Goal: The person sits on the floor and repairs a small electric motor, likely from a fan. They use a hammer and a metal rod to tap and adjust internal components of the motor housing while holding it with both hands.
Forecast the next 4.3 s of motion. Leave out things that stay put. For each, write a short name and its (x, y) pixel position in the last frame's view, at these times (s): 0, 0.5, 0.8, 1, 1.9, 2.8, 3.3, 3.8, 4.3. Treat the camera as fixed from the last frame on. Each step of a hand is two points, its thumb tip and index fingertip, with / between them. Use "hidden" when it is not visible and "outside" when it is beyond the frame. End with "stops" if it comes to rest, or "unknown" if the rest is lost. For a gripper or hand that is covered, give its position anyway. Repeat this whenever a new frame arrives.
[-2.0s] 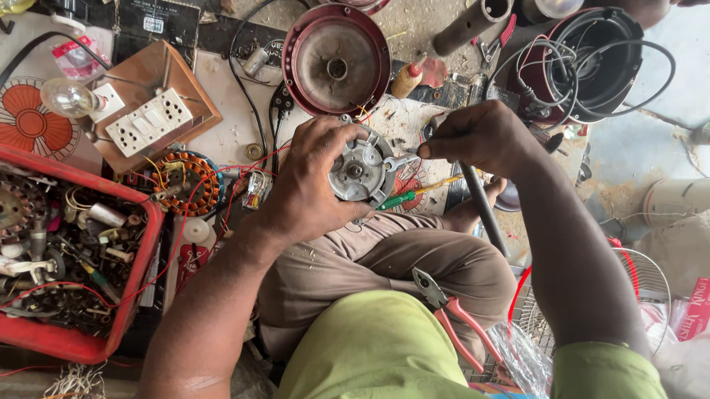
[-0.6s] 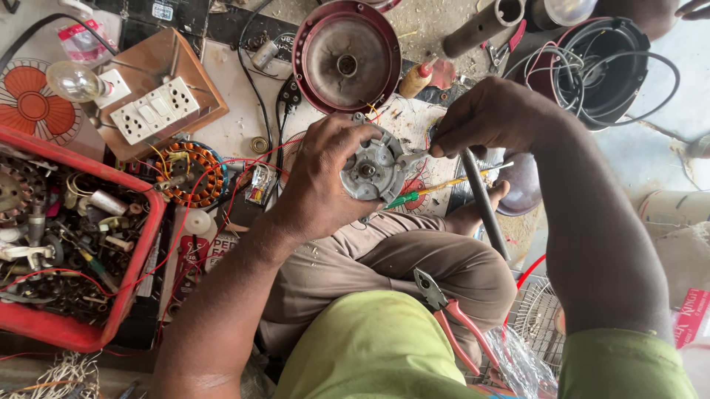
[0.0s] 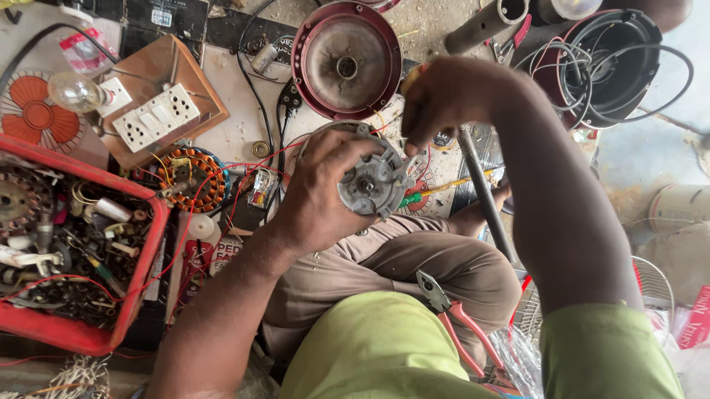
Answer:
small steel wrench: (414, 152) (389, 217) (455, 198) (435, 172) (411, 213) (431, 165) (422, 205) (447, 168) (426, 162)
left hand: (388, 204)/(382, 147) (373, 200)/(376, 139) (375, 200)/(380, 134) (378, 205)/(379, 140) (382, 201)/(380, 139) (373, 201)/(381, 142) (373, 202)/(378, 141) (376, 200)/(381, 140) (380, 204)/(383, 144)
right hand: (411, 151)/(409, 138) (395, 209)/(383, 212) (460, 206)/(452, 188) (445, 179)/(444, 174) (456, 217)/(436, 199) (439, 169)/(436, 157) (412, 188)/(402, 199) (446, 180)/(444, 171) (419, 172)/(426, 164)

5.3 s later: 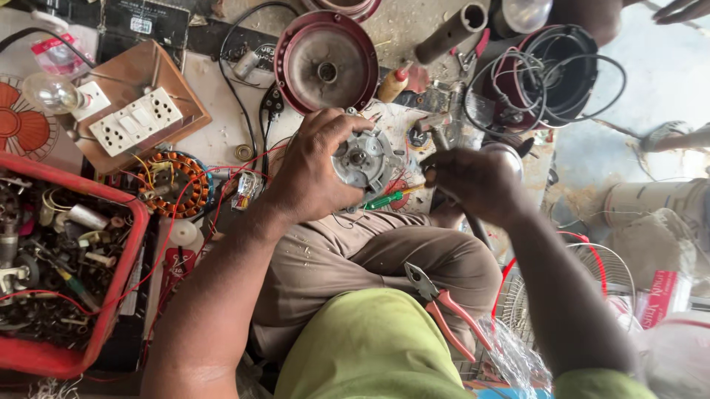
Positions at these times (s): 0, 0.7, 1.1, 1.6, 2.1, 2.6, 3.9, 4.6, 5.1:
small steel wrench: (433, 170) (402, 148) (403, 148) (382, 206) (419, 175) (393, 154) (411, 165) (411, 179) (388, 227)
left hand: (358, 185)/(370, 128) (359, 190)/(369, 131) (361, 190)/(371, 130) (361, 185)/(367, 127) (355, 189)/(365, 128) (358, 194)/(366, 131) (367, 201)/(368, 130) (371, 205)/(366, 133) (366, 197)/(364, 122)
right hand: (433, 176)/(427, 164) (401, 156)/(397, 141) (401, 159)/(398, 143) (391, 179)/(377, 194) (423, 177)/(419, 171) (393, 163)/(404, 147) (430, 163)/(422, 154) (417, 176)/(415, 186) (409, 239)/(393, 247)

